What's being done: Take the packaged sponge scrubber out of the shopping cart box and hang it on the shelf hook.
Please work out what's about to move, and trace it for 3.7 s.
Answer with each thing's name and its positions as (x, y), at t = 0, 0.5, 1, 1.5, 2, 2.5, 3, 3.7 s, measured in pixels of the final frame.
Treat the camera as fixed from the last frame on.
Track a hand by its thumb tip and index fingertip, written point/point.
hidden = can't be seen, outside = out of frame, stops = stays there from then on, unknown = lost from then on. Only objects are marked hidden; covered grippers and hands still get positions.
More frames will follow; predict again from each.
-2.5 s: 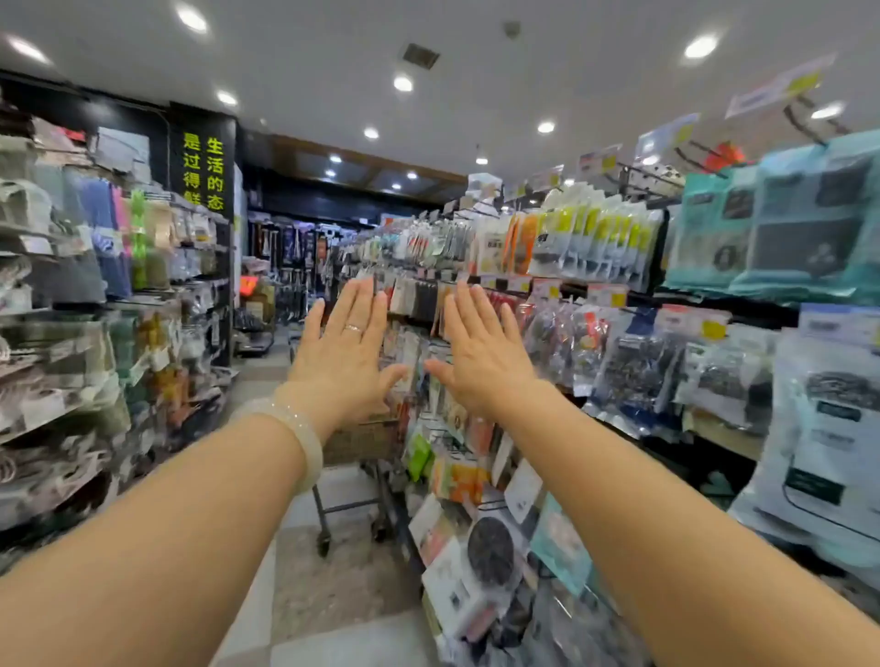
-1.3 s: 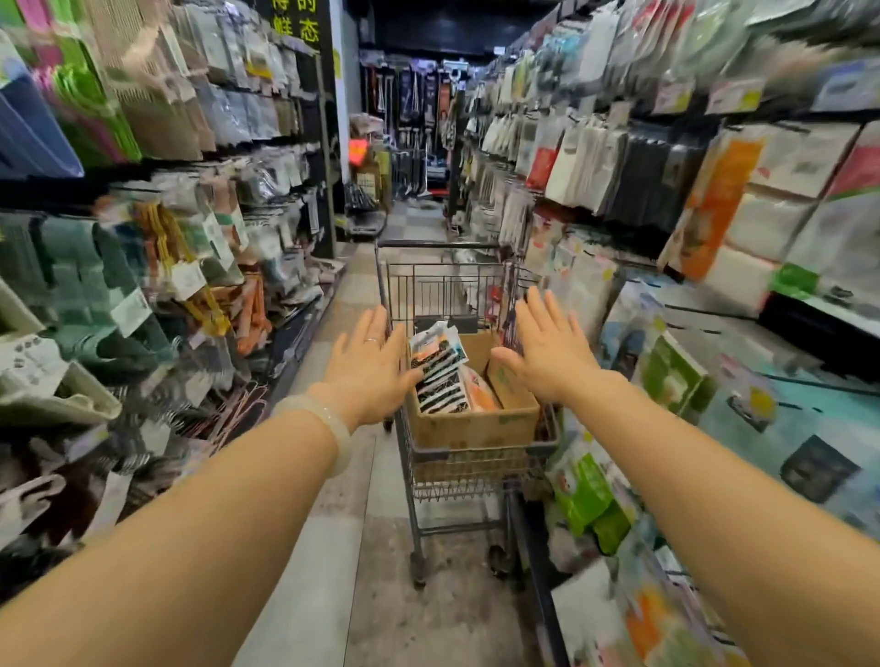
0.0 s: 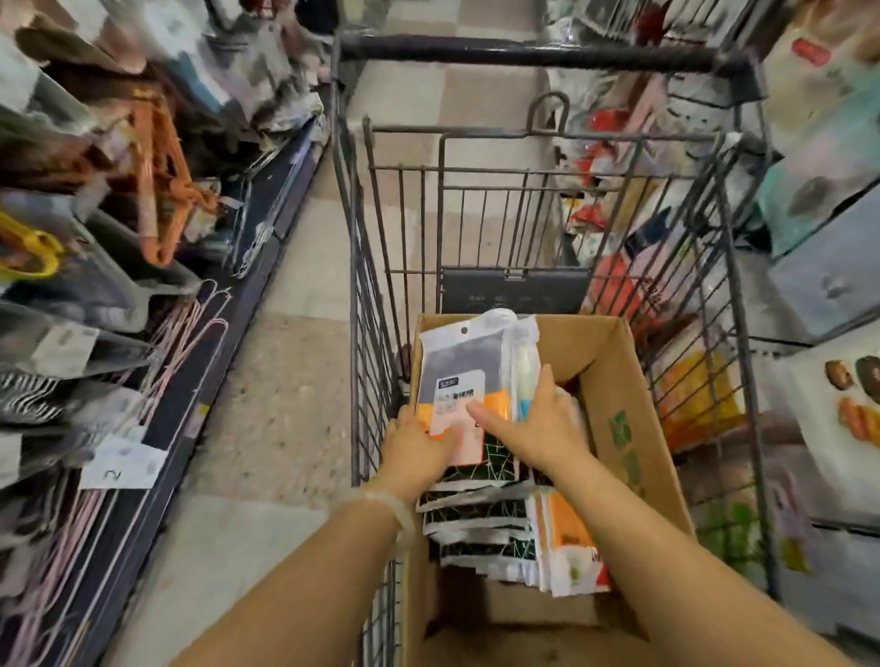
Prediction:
grey and orange sponge scrubber pack: (463, 399) (489, 412) (505, 421) (529, 437) (527, 417) (647, 386) hidden hidden
left hand: (458, 423)/(434, 414) (492, 419)/(455, 405) (507, 421)/(488, 428) (543, 437)/(495, 428) (533, 425)/(509, 415) (656, 417)/(619, 395) unknown
right hand: (467, 404)/(543, 359) (505, 435)/(517, 415) (523, 448)/(531, 420) (549, 461)/(560, 434) (549, 444)/(556, 407) (667, 459)/(685, 390) unknown

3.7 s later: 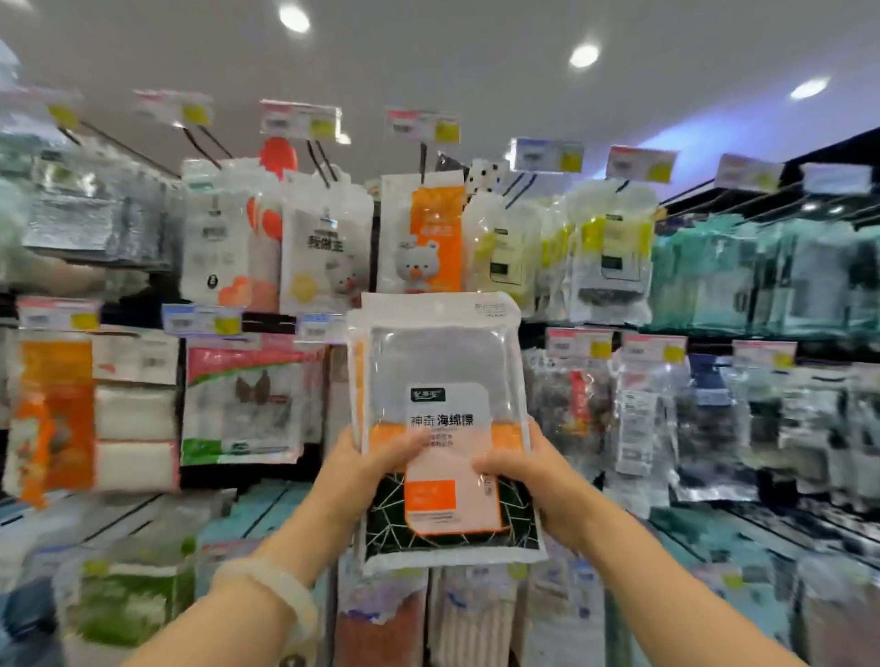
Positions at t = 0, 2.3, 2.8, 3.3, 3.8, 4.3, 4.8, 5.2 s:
grey and orange sponge scrubber pack: (447, 432) (760, 260) (750, 262) (727, 267) (676, 277) (748, 246) hidden hidden
orange and white sponge scrubber pack: hidden (689, 315) (638, 312) (655, 308) (682, 301) (683, 296) (712, 311) (710, 311)
left hand: (427, 437)/(423, 449) (700, 287)/(664, 290) (639, 274)/(619, 277) (665, 271)/(626, 280) (701, 275)/(651, 276) (718, 265)/(655, 266) (725, 260)/(642, 275) (713, 267)/(660, 282)
right hand: (469, 471)/(473, 417) (768, 253)/(757, 260) (760, 254)/(749, 261) (735, 259)/(737, 259) (676, 279)/(680, 286) (711, 280)/(691, 278) (739, 288)/(745, 223) (737, 285)/(719, 231)

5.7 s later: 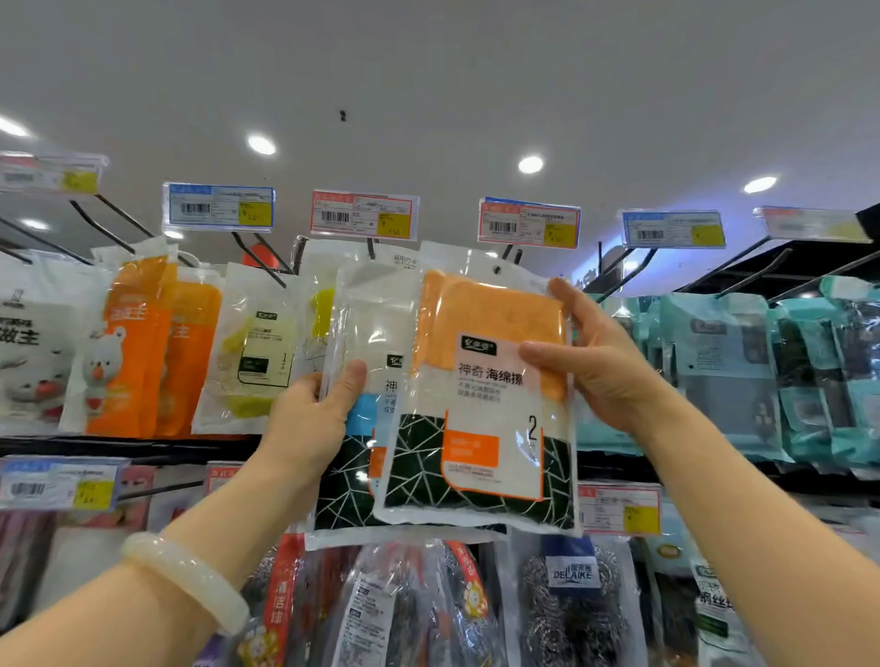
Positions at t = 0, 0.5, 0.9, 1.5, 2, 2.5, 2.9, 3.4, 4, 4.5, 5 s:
orange and white sponge scrubber pack: (484, 392) (519, 372) (528, 359) (490, 374) hidden hidden hidden hidden hidden hidden hidden
white and blue sponge scrubber pack: (369, 406) (374, 404) (368, 407) (369, 412) (442, 412) (517, 392) (514, 350) (516, 354) (485, 363) hidden hidden
white and brown sponge scrubber pack: hidden hidden hidden hidden (350, 382) (387, 390) (383, 400) (362, 394) (377, 399) (508, 405) (509, 356)
left hand: (364, 352)/(369, 380) (325, 348)/(330, 372) (319, 350)/(319, 371) (312, 352)/(312, 368) (398, 367)/(359, 348) (375, 386)/(344, 347) (356, 387)/(324, 344) (330, 388)/(299, 347) (338, 385)/(310, 345) (481, 394)/(459, 362) (483, 350)/(453, 314)
right hand: (523, 355)/(536, 283) (544, 336)/(548, 268) (542, 330)/(552, 271) (473, 349)/(499, 341) (468, 377)/(495, 301) (536, 366)/(556, 284) (531, 322)/(554, 253) (532, 324)/(554, 259) (497, 324)/(509, 326) (555, 342)/(556, 290) (547, 298)/(546, 248)

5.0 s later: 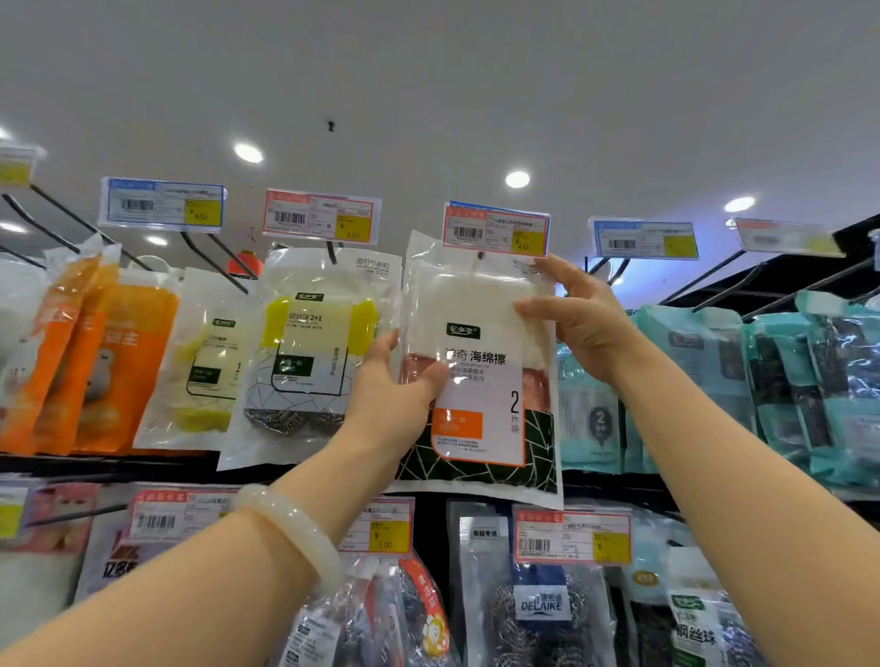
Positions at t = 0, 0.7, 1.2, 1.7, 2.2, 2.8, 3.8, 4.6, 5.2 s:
white and brown sponge scrubber pack: (477, 369) (475, 384) (465, 383) (458, 385) stops
left hand: (444, 362)/(415, 323) (453, 384)/(431, 321) (449, 411)/(431, 338) (457, 462)/(444, 373) (16, 500)/(15, 335) unknown
right hand: (514, 307)/(515, 256) (478, 381)/(517, 292) (469, 410)/(493, 321) (469, 462)/(478, 360) (55, 535)/(121, 352) unknown

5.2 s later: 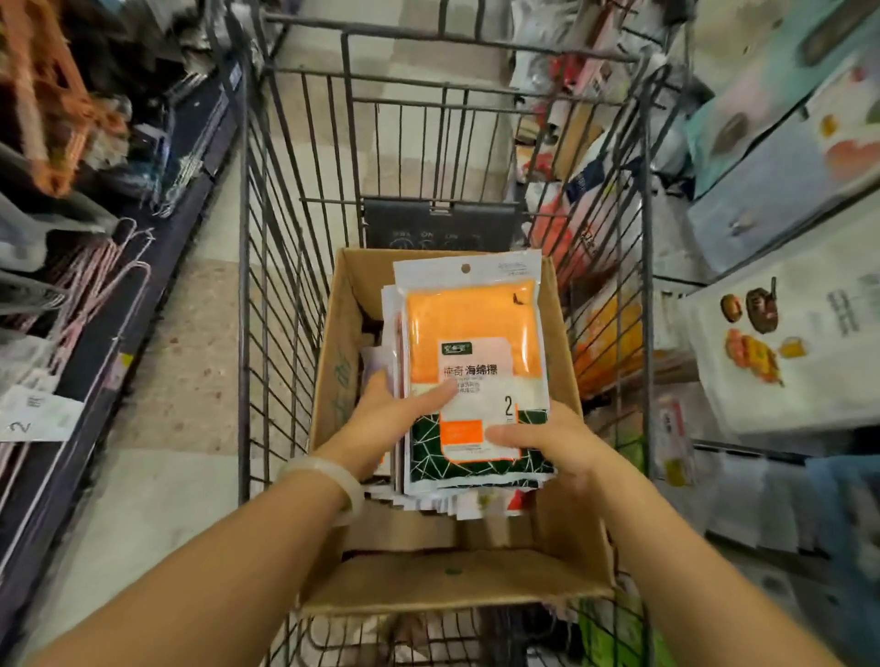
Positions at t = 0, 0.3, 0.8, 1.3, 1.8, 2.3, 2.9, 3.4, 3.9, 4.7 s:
orange and white sponge scrubber pack: (474, 374) (505, 380) (747, 607) hidden hidden hidden hidden hidden hidden hidden
left hand: (457, 385)/(435, 369) (503, 403)/(483, 366) outside/(603, 439) unknown
right hand: (485, 440)/(482, 402) (514, 463)/(515, 395) (803, 628)/(827, 530) unknown

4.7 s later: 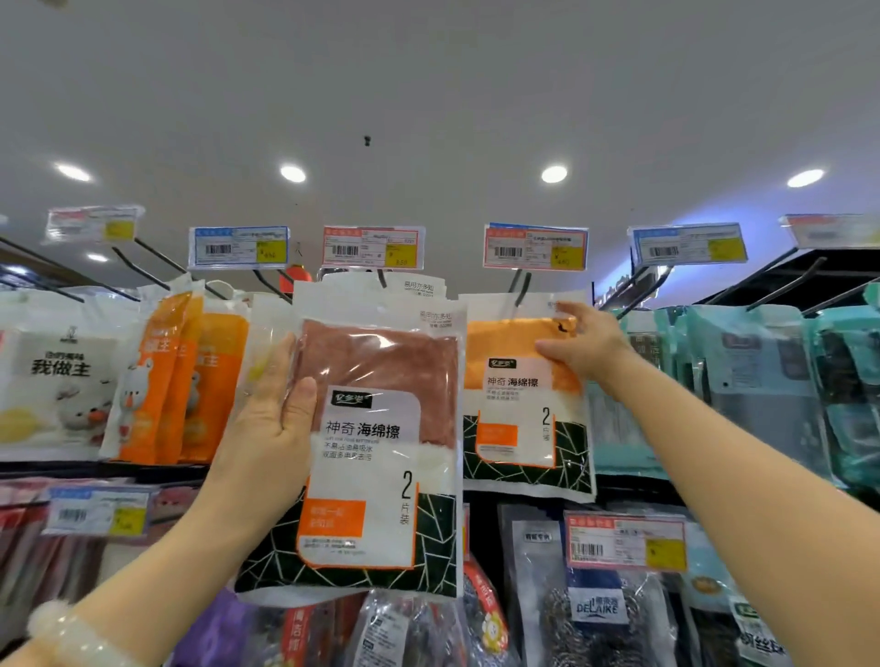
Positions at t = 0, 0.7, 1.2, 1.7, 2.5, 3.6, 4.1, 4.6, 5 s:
orange and white sponge scrubber pack: (525, 396) (554, 326) hidden hidden hidden hidden hidden hidden hidden
brown and white sponge scrubber pack: (364, 440) (450, 439) (527, 403) (531, 382) (511, 392) hidden hidden hidden hidden
purple and orange sponge scrubber pack: hidden hidden (398, 438) (399, 440) (385, 438) (527, 382) (513, 393) (522, 391) (522, 383)
left hand: (311, 374)/(298, 317) (398, 377)/(378, 325) (413, 429)/(355, 352) (405, 441)/(345, 352) (391, 440)/(338, 353) (520, 395)/(470, 315) (509, 404)/(463, 333) (517, 445)/(476, 358) (459, 456)/(459, 350)
right hand: (535, 345)/(553, 304) (476, 401)/(500, 344) (559, 365)/(562, 299) (553, 338)/(568, 287) (528, 339)/(535, 325) (552, 336)/(558, 279) (524, 380)/(537, 314) (523, 410)/(527, 348) (463, 454)/(466, 369)

